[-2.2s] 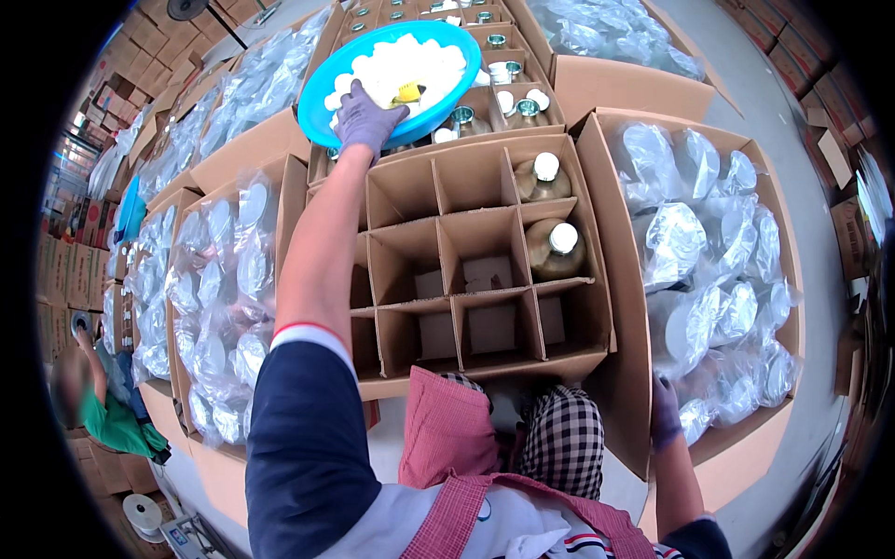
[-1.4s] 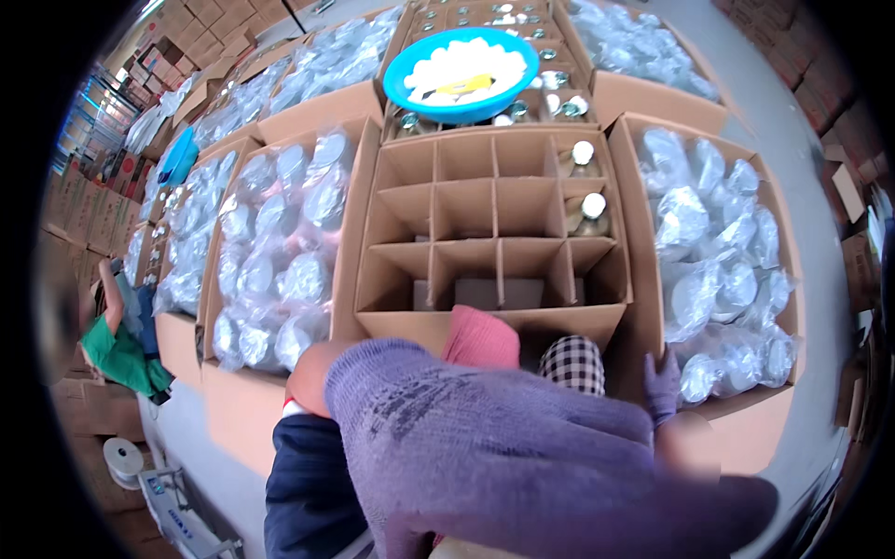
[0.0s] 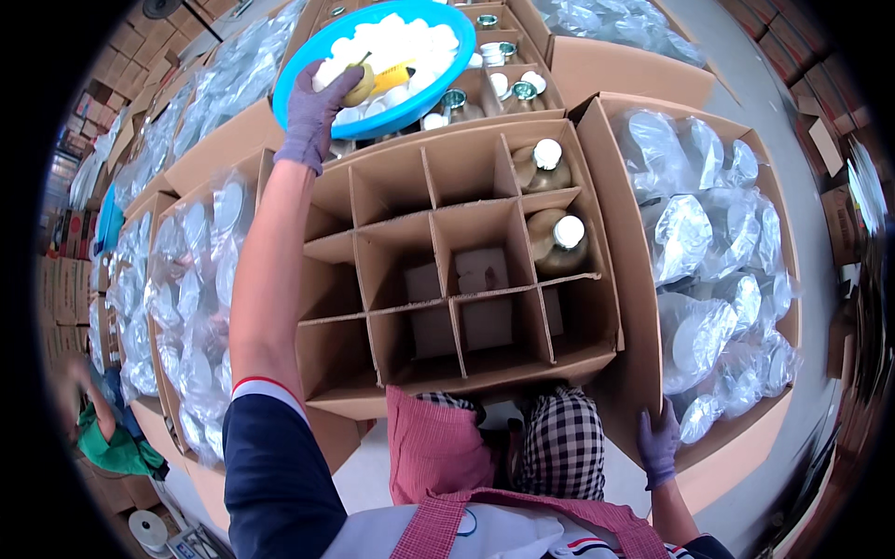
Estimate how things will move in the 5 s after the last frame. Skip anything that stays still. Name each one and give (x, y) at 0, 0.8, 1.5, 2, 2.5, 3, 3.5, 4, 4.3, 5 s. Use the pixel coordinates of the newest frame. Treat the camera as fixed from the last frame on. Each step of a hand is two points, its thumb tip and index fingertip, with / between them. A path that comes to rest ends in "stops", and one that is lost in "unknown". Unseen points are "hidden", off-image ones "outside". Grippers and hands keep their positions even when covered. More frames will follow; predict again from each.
yellow pear: (355, 84) (391, 101) stops
gray thermos shell in plastic bag: (736, 226) (736, 226) (683, 308) (811, 307) (547, 502) (477, 520) (493, 492) (487, 493) (475, 511) (499, 495)
round gray thermos base cap: hidden hidden hidden hidden (612, 445) (448, 456) (491, 399) (476, 397) (466, 418) (371, 288)
left hand: (357, 73)/(326, 60) (473, 402)/(491, 378) (450, 405)/(458, 382) (475, 424)/(480, 404) (535, 522)/(528, 451) (306, 555)/(302, 513) (411, 452)/(428, 379) (376, 410)/(375, 304) (334, 471)/(346, 337) (338, 272)/(326, 248)
right hand: (642, 413)/(657, 397) (768, 316)/(778, 303) (706, 278)/(707, 259) (816, 371)/(822, 352) (653, 466)/(682, 437) (487, 482)/(469, 467) (578, 362)/(539, 317) (587, 383)/(535, 324) (589, 457)/(501, 370) (553, 243)/(557, 214)

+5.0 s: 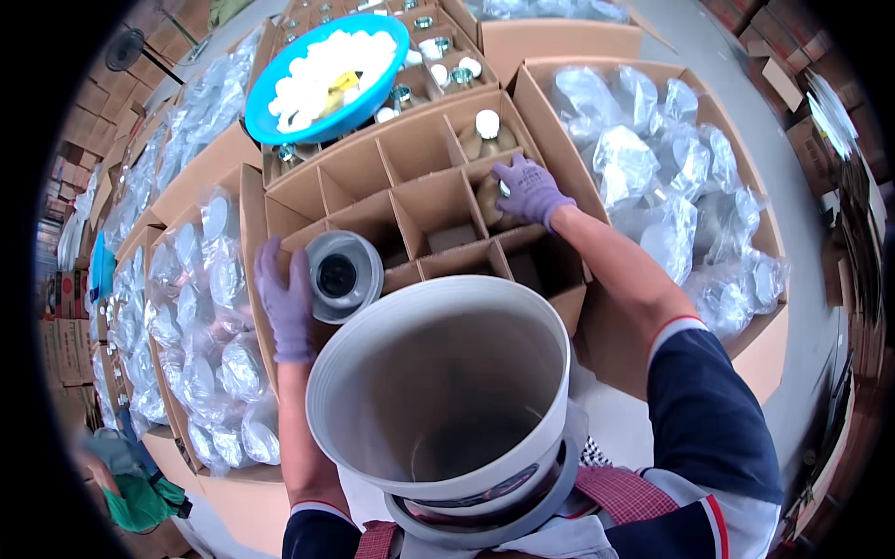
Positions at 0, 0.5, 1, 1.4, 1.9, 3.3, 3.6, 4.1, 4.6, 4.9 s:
gray thermos shell in plastic bag: (454, 419) (454, 419) (484, 449) (487, 428) (487, 428) (488, 446) (506, 459) (507, 502) (661, 382) (753, 292)
round gray thermos base cap: (340, 275) (265, 410) (265, 410) (332, 238) (383, 394) (469, 456) (477, 546) (562, 554) hidden hidden
silvered glass thermos liner: (501, 198) (378, 128) (477, 409) (468, 383) (468, 383) hidden hidden hidden hidden hidden
left hand: (304, 258)/(292, 242) (225, 216)/(318, 85) (429, 477)/(456, 377) (315, 269)/(289, 246) (327, 459)/(245, 324) (431, 468)/(439, 397) (400, 535)/(345, 412) (470, 549)/(422, 499) (482, 211)/(508, 215) (543, 267)/(544, 259)
right hand: (495, 197)/(492, 171) (610, 193)/outside (523, 271)/(429, 303) (369, 246)/(362, 210) (569, 198)/(484, 177) (568, 260)/(474, 283) (673, 367)/(544, 375) (610, 491)/(599, 460) (674, 436)/(679, 403) (723, 338)/(724, 328)

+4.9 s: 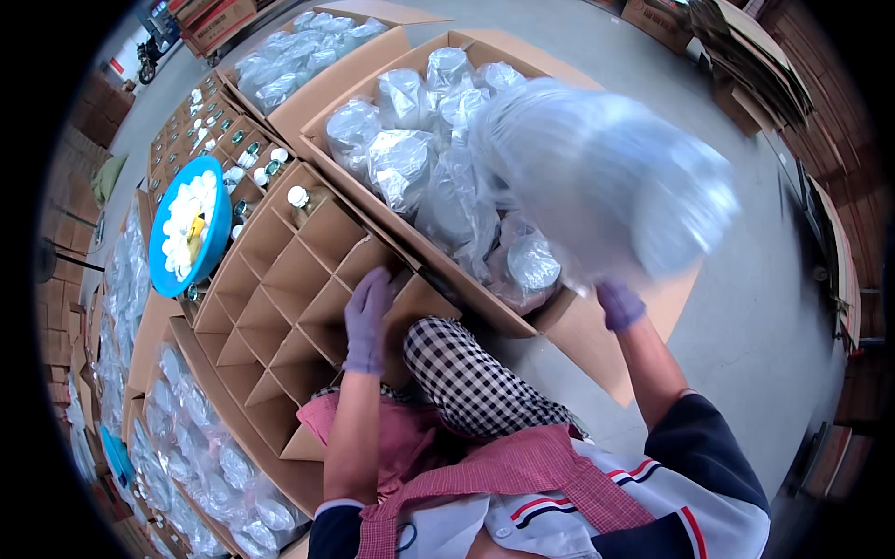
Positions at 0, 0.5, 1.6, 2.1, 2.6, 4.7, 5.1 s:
gray thermos shell in plastic bag: (601, 182) (545, 169) (500, 170) (506, 162) stops
gray thermos shell in plastic bag: (553, 124) (553, 124) (553, 124) (558, 152) (580, 154) (373, 403) (333, 386)
round gray thermos base cap: hidden hidden hidden hidden hidden (235, 353) (186, 325)
left hand: (374, 279)/(380, 271) (351, 316)/(358, 311) (351, 304)/(357, 305) (360, 318)/(364, 312) (367, 317)/(365, 302) (250, 360)/(244, 314) (178, 327)/(173, 289)
right hand: (573, 244)/(579, 233) (542, 206)/(546, 201) (480, 164)/(491, 142) (548, 126)/(555, 123) (532, 120)/(548, 115) (289, 284)/(282, 273) (248, 258)/(238, 259)

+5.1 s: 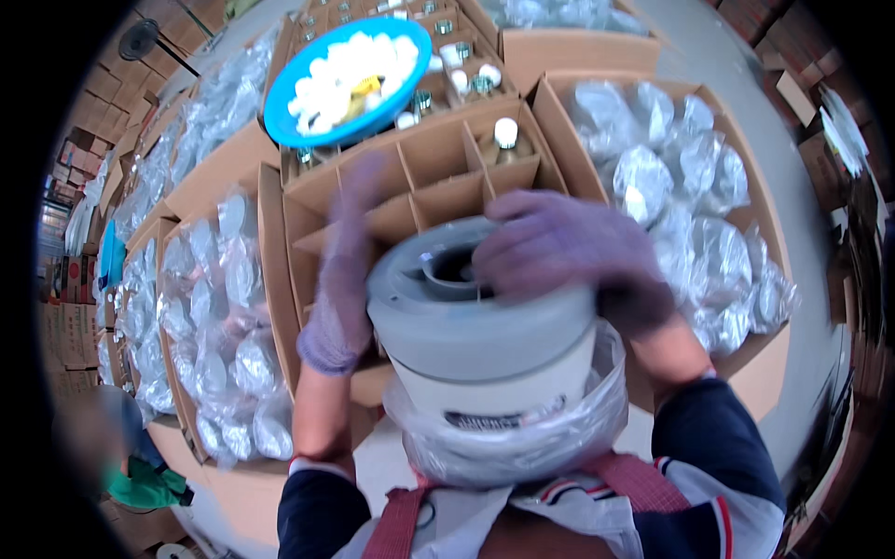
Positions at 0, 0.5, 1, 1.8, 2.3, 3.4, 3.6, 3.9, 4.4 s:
gray thermos shell in plastic bag: (496, 391) (500, 394) (500, 394) (512, 439) (514, 416) (507, 455) (511, 477) (505, 453) (537, 464)
round gray thermos base cap: (478, 296) (402, 217) (373, 293) (373, 293) (387, 229) (507, 452) (496, 492) (503, 474) (561, 540)
silvered glass thermos liner: (506, 143) (501, 142) (504, 103) (519, 366) (511, 360) hidden hidden hidden hidden
left hand: (365, 239)/(356, 156) (362, 199)/(367, 182) (397, 144)/(485, 149) (485, 485)/(507, 378) (354, 234)/(333, 194) (484, 518)/(480, 447) (479, 524)/(472, 463) (498, 497)/(468, 441) outside/(540, 531)
right hand: (582, 230)/(502, 192) (486, 107)/(487, 82) (545, 162)/(538, 23) (572, 305)/(479, 311) (421, 259)/(400, 192) (600, 369)/(550, 395) (598, 508)/(545, 478) (611, 427)/(508, 417) (624, 485)/(580, 458)

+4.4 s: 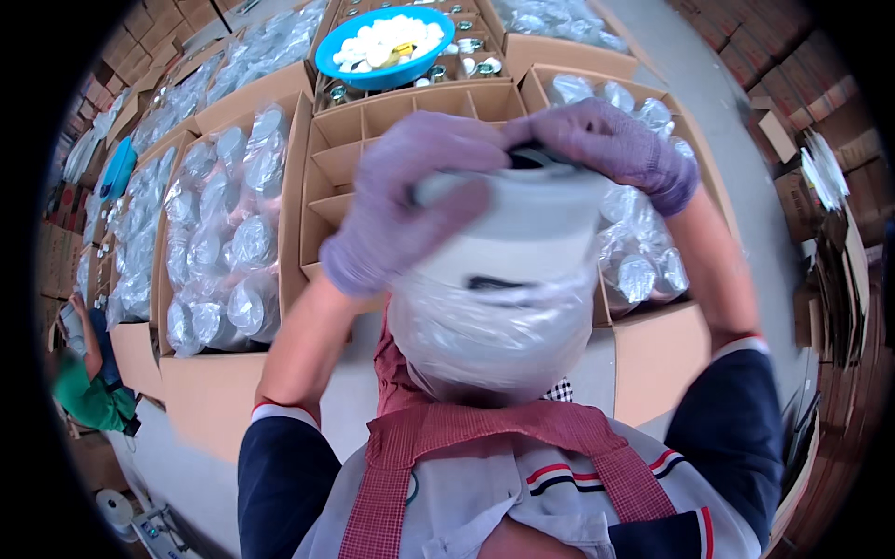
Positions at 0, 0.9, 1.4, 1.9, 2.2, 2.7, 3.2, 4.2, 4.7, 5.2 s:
yellow pear: (393, 59) (393, 59) (393, 59) (393, 59) (381, 60) (397, 48) (575, 155) (521, 299) (447, 197) (384, 48)
gray thermos shell in plastic bag: (492, 293) (502, 334) (493, 285) (725, 225) (710, 224) (707, 209) (696, 221) (696, 204) stops
round gray thermos base cap: (510, 184) (556, 245) hidden hidden hidden hidden hidden hidden hidden hidden
left hand: (488, 208)/(494, 167) (456, 298)/(454, 193) (390, 146)/(402, 145) (424, 133)/(407, 116) (385, 61)/(343, 44) (385, 61)/(367, 36) (610, 89)/(629, 78) (509, 172)/(578, 148) (428, 100)/(493, 89) (393, 56)/(358, 42)
right hand: (542, 131)/(519, 161) (563, 143)/(551, 170) (573, 338)/(571, 313) (714, 259)/(713, 258) (703, 235)/(694, 238) (690, 229)/(688, 232) (678, 245)/(681, 245) (578, 278)/(600, 244) (588, 289)/(609, 255) (583, 295)/(605, 262)

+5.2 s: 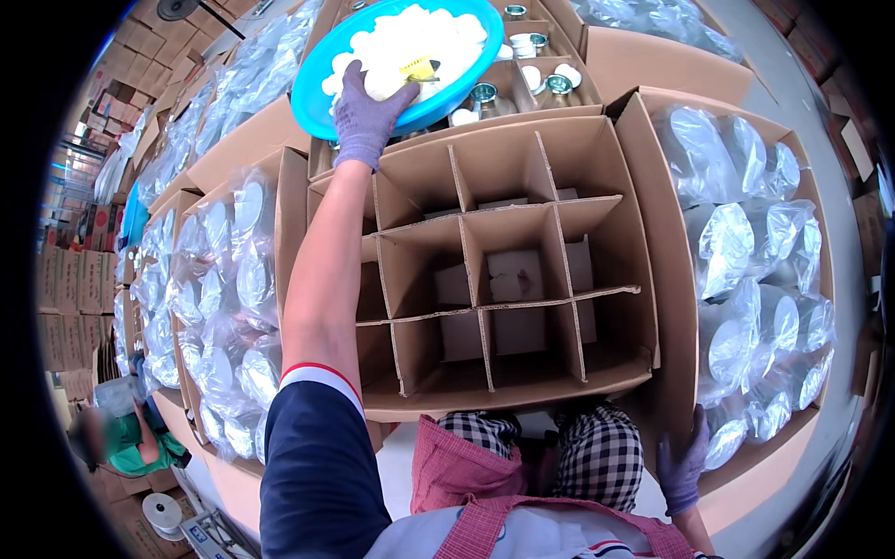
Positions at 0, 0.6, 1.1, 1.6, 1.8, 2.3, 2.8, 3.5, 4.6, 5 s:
yellow pear: (383, 92) (415, 145) (415, 145) (415, 145) (415, 145) hidden hidden hidden hidden hidden
cardboard box with dividers: (482, 266) (483, 261) outside outside hidden hidden outside outside hidden outside
white foam sheet: (513, 293) (513, 293) hidden hidden hidden (846, 378) (818, 400) (794, 481) (792, 449) (771, 466)
left hand: (416, 83)/(358, 64) (389, 405)/(379, 399) (239, 534)/(210, 505) (529, 444)/(543, 464) outside (725, 531)/(763, 513) outside/(755, 537) (745, 482)/(770, 466) unknown
right hand: (664, 442)/(700, 410) (614, 370)/(624, 359) unknown

